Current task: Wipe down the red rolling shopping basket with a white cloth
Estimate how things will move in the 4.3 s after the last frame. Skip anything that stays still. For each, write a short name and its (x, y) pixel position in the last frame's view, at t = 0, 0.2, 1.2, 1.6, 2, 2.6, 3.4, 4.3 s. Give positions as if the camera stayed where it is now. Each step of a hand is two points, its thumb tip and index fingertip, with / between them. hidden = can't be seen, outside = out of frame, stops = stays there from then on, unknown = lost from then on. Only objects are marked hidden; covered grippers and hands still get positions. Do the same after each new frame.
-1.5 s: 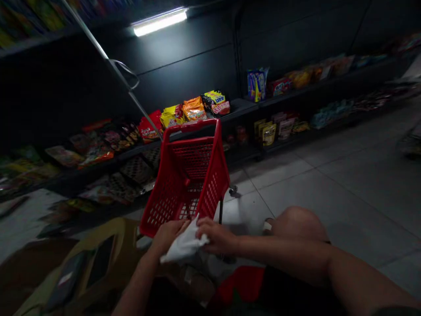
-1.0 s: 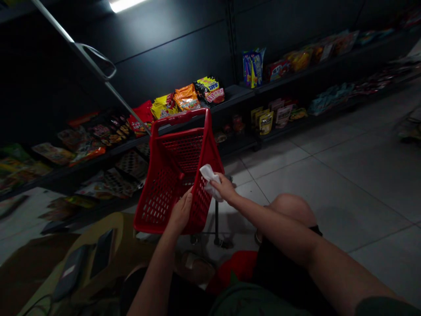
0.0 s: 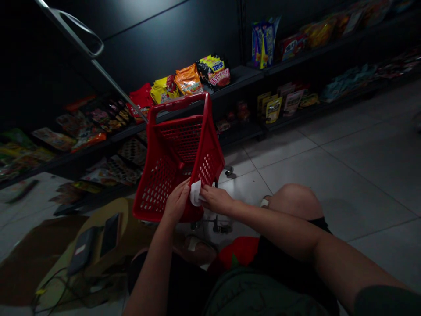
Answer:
red rolling shopping basket: (178, 163) (177, 163) (175, 165) (173, 167) (171, 168) (170, 170) (165, 173) (165, 173)
white cloth: (197, 195) (201, 211) (199, 180) (206, 183) (208, 181) (213, 179) (209, 178) (210, 183)
left hand: (187, 187)/(192, 180) (187, 187)/(192, 180) (187, 190)/(192, 182) (187, 192)/(192, 184) (187, 194)/(191, 185) (186, 196)/(190, 188) (184, 195)/(182, 182) (189, 174)/(191, 172)
right hand: (202, 205)/(195, 192) (199, 200)/(194, 192) (203, 189)/(199, 181) (205, 189)/(201, 179) (206, 183)/(203, 176) (212, 171)/(210, 168) (215, 186)/(212, 178) (220, 177)/(214, 166)

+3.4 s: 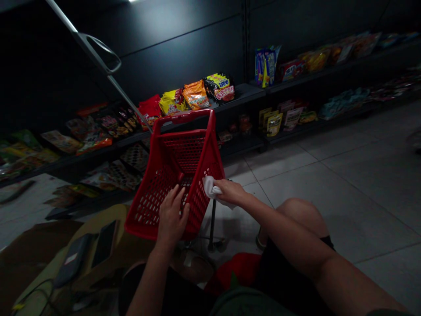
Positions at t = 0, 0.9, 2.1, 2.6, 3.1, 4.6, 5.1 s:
red rolling shopping basket: (177, 178) (177, 178) (167, 183) (169, 182) (174, 183) (182, 181) (181, 179)
white cloth: (212, 188) (214, 192) (216, 189) (212, 189) hidden (211, 206) (215, 203)
left hand: (188, 203)/(187, 190) (195, 183)/(196, 180) (187, 195)/(186, 182) (188, 200)/(188, 185) (193, 201)/(192, 187) (196, 195)/(196, 186) (195, 191)/(196, 183)
right hand: (218, 195)/(215, 188) (225, 187)/(219, 175) (211, 181)/(213, 173) (210, 181)/(210, 172) unknown

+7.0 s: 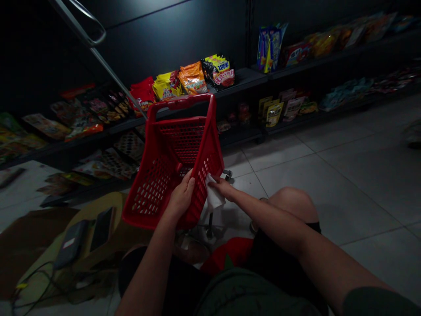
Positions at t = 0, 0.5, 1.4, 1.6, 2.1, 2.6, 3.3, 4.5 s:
red rolling shopping basket: (177, 165) (177, 167) (175, 164) (174, 164) (170, 162) (168, 165) (170, 162) (170, 161)
white cloth: (214, 193) (215, 199) (209, 210) (204, 217) (204, 216) (206, 222) (208, 210) (205, 224)
left hand: (193, 179)/(193, 170) (192, 179)/(194, 173) (186, 184)/(187, 173) (186, 182)/(188, 172) (185, 177)/(187, 169) stops
right hand: (210, 185)/(207, 178) (210, 192)/(205, 185) (204, 203)/(199, 198) (199, 208)/(196, 198) (199, 206)/(192, 199) (200, 213)/(192, 208) (205, 202)/(198, 196) (201, 215)/(195, 209)

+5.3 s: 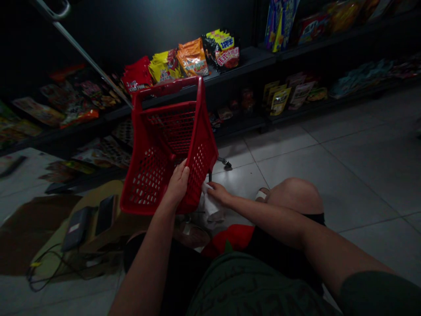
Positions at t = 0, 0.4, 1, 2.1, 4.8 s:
red rolling shopping basket: (170, 149) (171, 149) (177, 149) (192, 144) (190, 145)
white cloth: (209, 201) (210, 206) (210, 197) hidden (224, 169)
right hand: (207, 194)/(202, 188) (208, 195)/(204, 188) (210, 187)/(209, 180) unknown

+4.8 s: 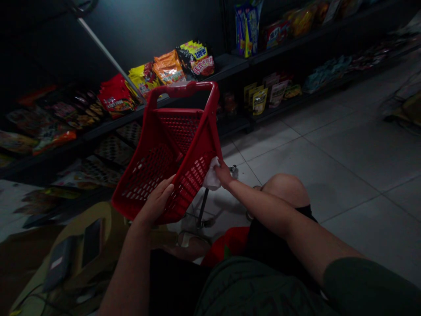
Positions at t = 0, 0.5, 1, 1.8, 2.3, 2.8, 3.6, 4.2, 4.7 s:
white cloth: (212, 175) (210, 170) (213, 177) (215, 179) (211, 180) (213, 185) (205, 189) (203, 190) (201, 195)
right hand: (214, 166)/(213, 159) (214, 162)/(215, 154) (215, 169)/(214, 164) (217, 172)/(217, 166) (213, 172)/(212, 168) (210, 175)/(209, 173) (207, 181)/(205, 176) (204, 187)/(202, 180) (202, 187)/(200, 181)

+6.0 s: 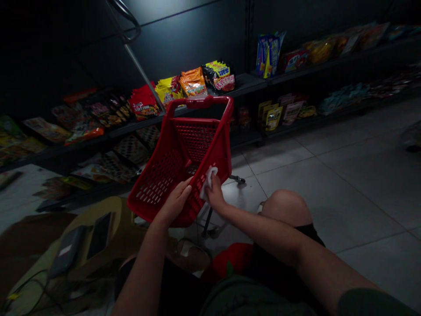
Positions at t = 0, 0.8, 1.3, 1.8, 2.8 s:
red rolling shopping basket: (185, 164) (185, 165) (186, 163) (187, 163) (180, 175)
white cloth: (208, 183) (206, 170) (198, 204) (201, 230) (216, 169)
left hand: (190, 187)/(195, 177) (190, 190)/(194, 180) (188, 186)/(195, 179) (185, 185)/(195, 179) (192, 195)/(198, 186)
right hand: (207, 189)/(210, 173) (205, 181)/(203, 168) (194, 212)/(191, 212) (200, 238)/(197, 239) (219, 167)/(215, 159)

